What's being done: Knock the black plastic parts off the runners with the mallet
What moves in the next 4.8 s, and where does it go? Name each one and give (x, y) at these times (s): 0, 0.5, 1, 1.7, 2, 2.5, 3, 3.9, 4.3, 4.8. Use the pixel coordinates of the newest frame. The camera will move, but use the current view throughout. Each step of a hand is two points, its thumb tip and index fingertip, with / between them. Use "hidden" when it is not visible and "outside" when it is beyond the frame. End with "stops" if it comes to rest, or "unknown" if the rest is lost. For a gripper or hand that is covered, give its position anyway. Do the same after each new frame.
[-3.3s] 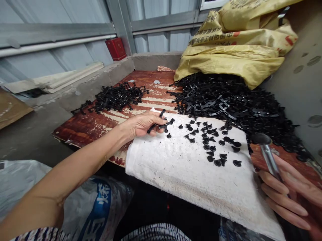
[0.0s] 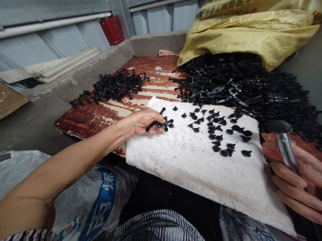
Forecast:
mallet with yellow and black tips: hidden (274, 161) (203, 122) (192, 118) (188, 116) (209, 105) (211, 134) (214, 133) (214, 133) (206, 129)
black plastic runner: (158, 122) (160, 121) (159, 122) (159, 122) (158, 122) (159, 124) (154, 111) (167, 102) stops
left hand: (164, 124)/(164, 124) (164, 123)/(163, 121) (164, 124)/(165, 122) (163, 123)/(163, 123) (162, 124)/(163, 124) (163, 125)/(164, 125) (162, 111)/(159, 107) (172, 102)/(173, 99) stops

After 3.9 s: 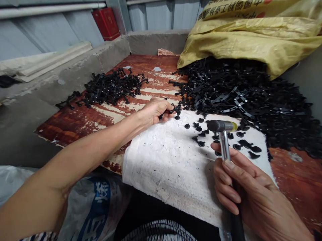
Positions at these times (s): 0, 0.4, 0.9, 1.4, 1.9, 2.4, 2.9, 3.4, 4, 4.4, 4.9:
mallet with yellow and black tips: (226, 155) (226, 156) (216, 149) (209, 120) (193, 119) (192, 125) (198, 143) (203, 156) stops
black plastic runner: (168, 110) (168, 110) (168, 108) (166, 111) (157, 115) (158, 111) (156, 119) stops
left hand: (174, 111)/(175, 107) (173, 110)/(175, 107) (174, 109)/(175, 107) (171, 109)/(172, 106) (161, 114)/(158, 109) (162, 108)/(159, 103) (161, 117)/(159, 112) (163, 116)/(163, 111) stops
right hand: (221, 158)/(213, 149) (221, 159)/(214, 149) (216, 155)/(207, 136) (215, 131)/(202, 109) (206, 132)/(190, 115) (201, 136)/(186, 118) (204, 157)/(190, 135) (206, 169)/(197, 148) (209, 171)/(197, 149) stops

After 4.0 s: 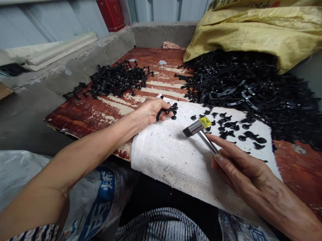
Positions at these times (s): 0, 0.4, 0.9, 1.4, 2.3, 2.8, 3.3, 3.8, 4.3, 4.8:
mallet with yellow and black tips: (210, 145) (210, 146) (209, 145) (209, 145) (190, 118) (206, 105) (195, 110) (235, 122) (249, 148) (248, 147)
black plastic runner: (165, 110) (165, 110) (165, 110) (166, 109) (164, 112) (164, 112) (165, 113) (162, 114) (182, 124) (182, 121)
left hand: (170, 108)/(172, 102) (170, 108)/(172, 102) (170, 108)/(171, 103) (170, 107)/(168, 102) (170, 108)/(170, 105) (169, 109)/(169, 105) (169, 109)/(170, 106) (169, 112)/(171, 110) (190, 118)/(190, 123) (188, 116)/(191, 120)
right hand: (216, 156)/(204, 138) (217, 156)/(204, 137) (216, 156)/(203, 137) (214, 157)/(201, 137) (201, 130)/(189, 110) (206, 125)/(194, 99) (205, 128)/(191, 104) (231, 125)/(225, 103) (250, 149)/(244, 131) (248, 148)/(243, 129)

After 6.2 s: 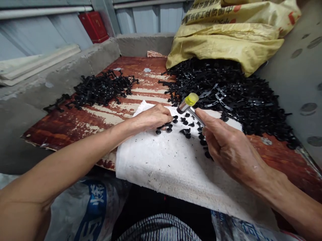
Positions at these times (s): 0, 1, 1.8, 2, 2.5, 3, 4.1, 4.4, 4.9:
mallet with yellow and black tips: (197, 117) hidden (214, 134) (207, 142) (258, 165) (256, 165) (257, 165) (257, 164) (249, 163)
black plastic runner: (164, 125) (163, 126) (179, 133) (180, 141) (180, 143) (183, 143) stops
left hand: (169, 121)/(169, 125) (170, 122)/(167, 126) (169, 130)/(160, 142) (183, 135)/(176, 147) (186, 140)/(182, 146) (185, 139)/(184, 147) (186, 139)/(179, 147) stops

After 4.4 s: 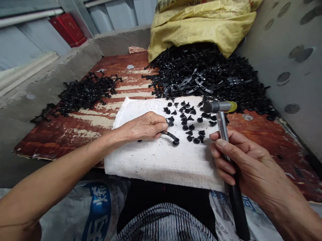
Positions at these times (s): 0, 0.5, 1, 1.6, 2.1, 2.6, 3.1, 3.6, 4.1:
mallet with yellow and black tips: (224, 138) (219, 138) (197, 127) (193, 111) (188, 119) (223, 128) (222, 129) (210, 129) (202, 137)
black plastic runner: hidden hidden hidden hidden hidden hidden (142, 82) (171, 133) (162, 151)
right hand: (214, 141)/(212, 139) (209, 140)/(206, 139) (202, 139)/(190, 119) (205, 133)/(186, 110) (202, 136)/(187, 115) (225, 126)/(218, 117) (216, 130)/(209, 127) (190, 130)/(196, 130) (174, 144)/(183, 140)

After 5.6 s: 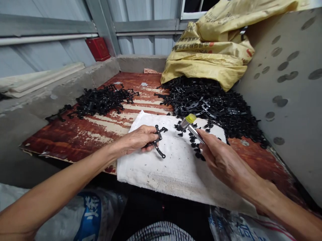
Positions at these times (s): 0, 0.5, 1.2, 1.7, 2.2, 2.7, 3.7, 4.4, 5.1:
mallet with yellow and black tips: (197, 136) (203, 146) (220, 157) (227, 157) (227, 161) (225, 159) (225, 159) (207, 153) (174, 134)
black plastic runner: (157, 140) (160, 133) (164, 132) (156, 139) (152, 147) stops
left hand: (163, 138)/(158, 141) (165, 131)/(162, 136) (165, 129)/(163, 133) (157, 137)/(154, 141) (156, 144)/(152, 149) (153, 143)/(153, 148) (154, 144)/(150, 147) (153, 145)/(150, 146) (152, 146)/(149, 146)
right hand: (200, 147)/(191, 132) (210, 158)/(198, 145) (217, 159)/(212, 150) (221, 161)/(219, 151) (220, 164)/(220, 151) (217, 164)/(218, 151) (216, 162)/(217, 151) (201, 166)/(199, 142) (188, 152)/(173, 130)

